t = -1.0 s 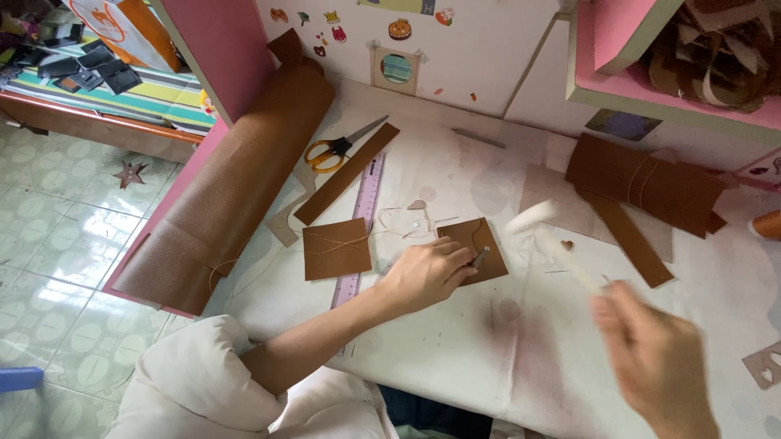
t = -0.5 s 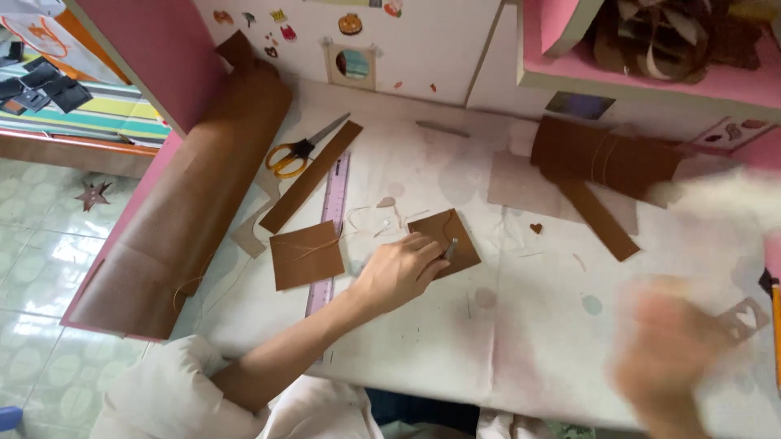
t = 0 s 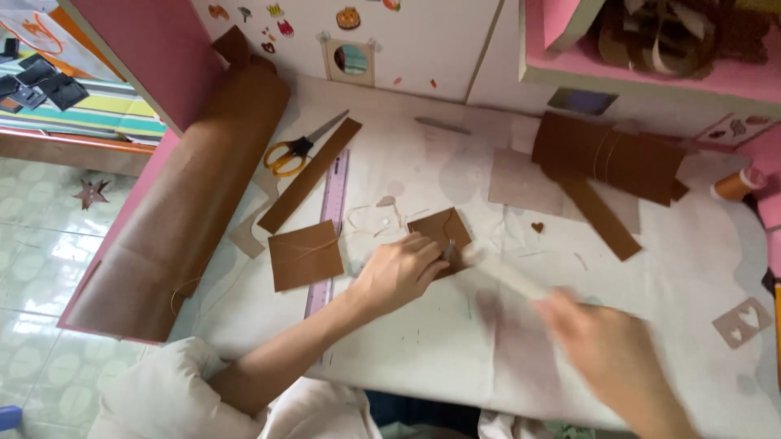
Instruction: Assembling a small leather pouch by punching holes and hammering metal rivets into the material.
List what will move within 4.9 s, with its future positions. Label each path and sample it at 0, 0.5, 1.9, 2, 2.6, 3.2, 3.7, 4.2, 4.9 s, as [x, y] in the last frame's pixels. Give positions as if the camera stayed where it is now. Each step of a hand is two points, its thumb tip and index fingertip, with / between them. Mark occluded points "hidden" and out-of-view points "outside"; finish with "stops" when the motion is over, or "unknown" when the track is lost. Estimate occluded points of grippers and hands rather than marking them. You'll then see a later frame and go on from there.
white mallet: [506, 276] [647, 246] [511, 257] [513, 252] [516, 242] [664, 216] [504, 274] [697, 190] [670, 189]
metal hole punch: [448, 251] [421, 217] [447, 247] [447, 249] [447, 247] [446, 249] [447, 253] [446, 249] [449, 246]
left hand: [443, 258]/[431, 261] [435, 233]/[435, 244] [440, 261]/[427, 263] stops
right hand: [555, 312]/[570, 316] [682, 304]/[670, 361] [544, 295]/[560, 323] [544, 292]/[565, 325] [550, 288]/[574, 320] [611, 289]/[599, 306] [557, 303]/[575, 312] [681, 270]/[645, 280] [640, 296]/[614, 300]

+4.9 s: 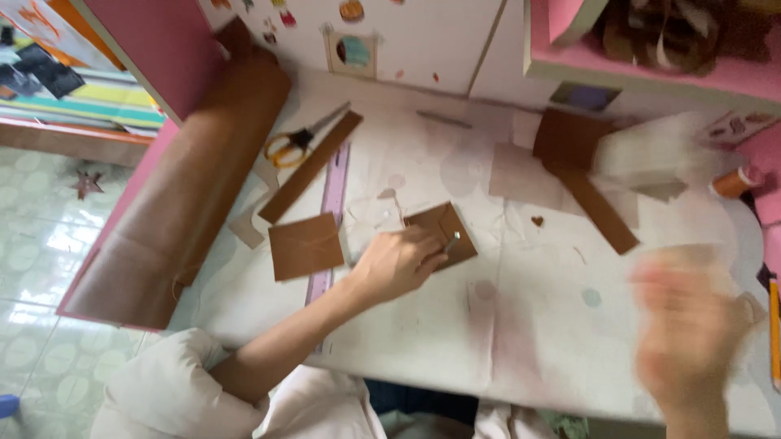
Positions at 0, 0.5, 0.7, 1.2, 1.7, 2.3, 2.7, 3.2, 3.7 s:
white mallet: [671, 189] [489, 269] [732, 295] [601, 228] [490, 264] [670, 269] [652, 279] [621, 278] [630, 290]
metal hole punch: [450, 245] [449, 250] [450, 255] [449, 253] [432, 232] [409, 204] [408, 203] [443, 245] hidden
brown leather pouch piece with curved flap: [441, 237] [439, 241] [442, 245] [440, 244] [439, 237] [437, 229] [441, 233] [469, 260] [477, 253]
left hand: [441, 261]/[430, 262] [440, 263]/[435, 259] [440, 262]/[433, 260] [440, 260]/[431, 260] [441, 260]/[432, 260] [417, 212]/[416, 227] [418, 213]/[415, 234] [451, 262]/[452, 266] [453, 272]/[463, 273]
right hand: [640, 295]/[614, 299] [536, 302]/[550, 308] [648, 290]/[635, 304] [606, 296]/[605, 289] [531, 299]/[546, 302] [683, 310]/[685, 332] [666, 316]/[674, 332] [622, 306]/[644, 312] [473, 276]/[471, 289]

